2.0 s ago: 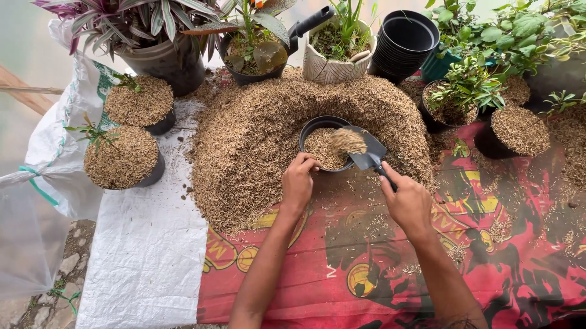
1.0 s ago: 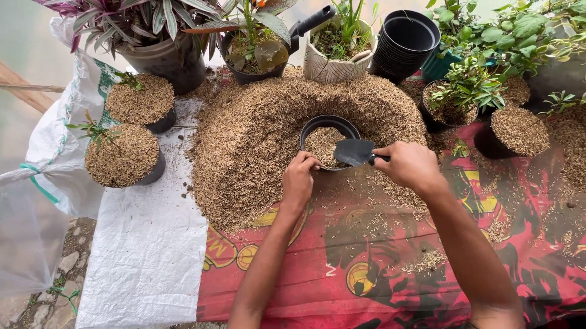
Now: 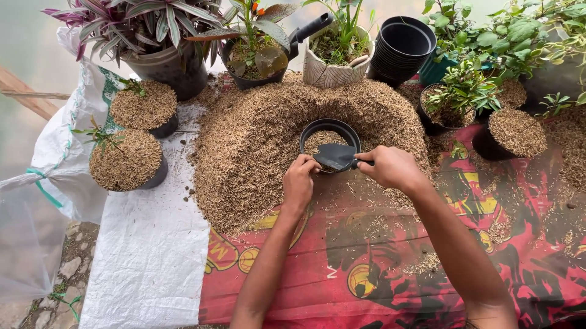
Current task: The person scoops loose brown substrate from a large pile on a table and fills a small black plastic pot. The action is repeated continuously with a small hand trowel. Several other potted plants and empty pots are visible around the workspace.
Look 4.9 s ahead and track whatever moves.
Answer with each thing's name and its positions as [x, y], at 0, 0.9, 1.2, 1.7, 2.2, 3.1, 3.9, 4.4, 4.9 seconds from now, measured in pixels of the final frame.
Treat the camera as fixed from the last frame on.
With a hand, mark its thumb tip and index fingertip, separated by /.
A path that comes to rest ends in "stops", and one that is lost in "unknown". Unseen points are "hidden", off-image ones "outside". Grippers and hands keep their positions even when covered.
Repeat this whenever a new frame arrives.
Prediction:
small dark hand trowel: [342, 158] [353, 163] [355, 162] [355, 162] [355, 159] [342, 156] [368, 159] [384, 212] [388, 195]
right hand: [358, 167]/[355, 158] [367, 164]/[365, 170] [371, 161]/[373, 165] [368, 162]/[375, 166] [374, 160]/[372, 158] [357, 165]/[355, 159] [381, 183]/[382, 172] [400, 236]/[398, 226] [399, 215]/[399, 205]

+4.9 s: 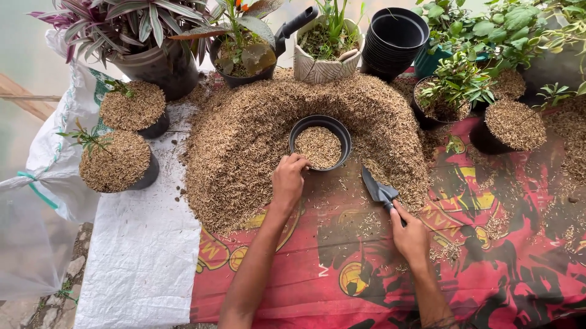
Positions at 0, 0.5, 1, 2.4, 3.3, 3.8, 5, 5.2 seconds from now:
small dark hand trowel: [382, 192] [374, 184] [356, 167] [374, 198] [379, 162] [356, 145] [336, 151] [335, 150]
right hand: [392, 213]/[393, 203] [386, 203]/[386, 191] [361, 186]/[361, 174] [390, 219]/[389, 209] [390, 185]/[391, 174] [370, 168]/[370, 156] [356, 165]/[351, 153] [358, 160]/[354, 149]

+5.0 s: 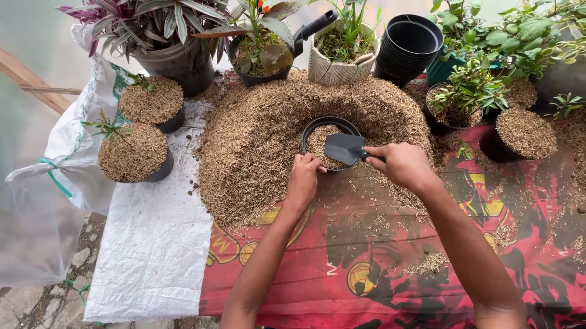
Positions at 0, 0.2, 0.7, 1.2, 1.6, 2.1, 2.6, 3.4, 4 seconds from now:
small dark hand trowel: [351, 150] [349, 149] [354, 144] [348, 155] [357, 160] [358, 160] [362, 153] stops
right hand: [371, 164]/[365, 152] [373, 159]/[368, 148] [370, 153]/[368, 145] [370, 161]/[365, 156] [374, 164]/[373, 164] [374, 159]/[373, 160] [382, 158]/[381, 151] [375, 162]/[376, 155] [374, 159]/[374, 154]

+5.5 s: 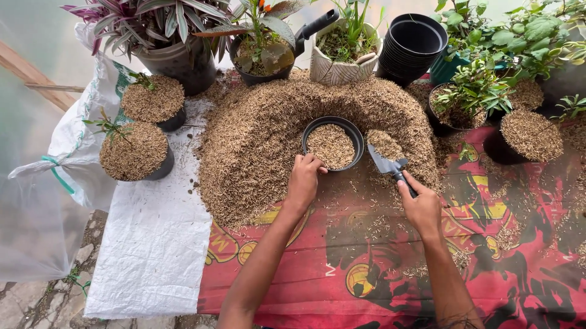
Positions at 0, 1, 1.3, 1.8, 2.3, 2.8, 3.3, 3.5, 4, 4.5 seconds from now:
small dark hand trowel: [389, 164] [385, 173] [368, 165] [394, 155] [363, 161] [355, 164] [362, 152] [348, 157] [361, 162] [362, 152]
right hand: [400, 186]/[405, 174] [394, 195]/[395, 184] [373, 188]/[375, 175] [403, 182]/[406, 169] [380, 176]/[378, 168] [372, 175]/[369, 168] [377, 164]/[376, 157] [363, 169]/[359, 161] [380, 169]/[378, 162] [378, 164]/[376, 156]

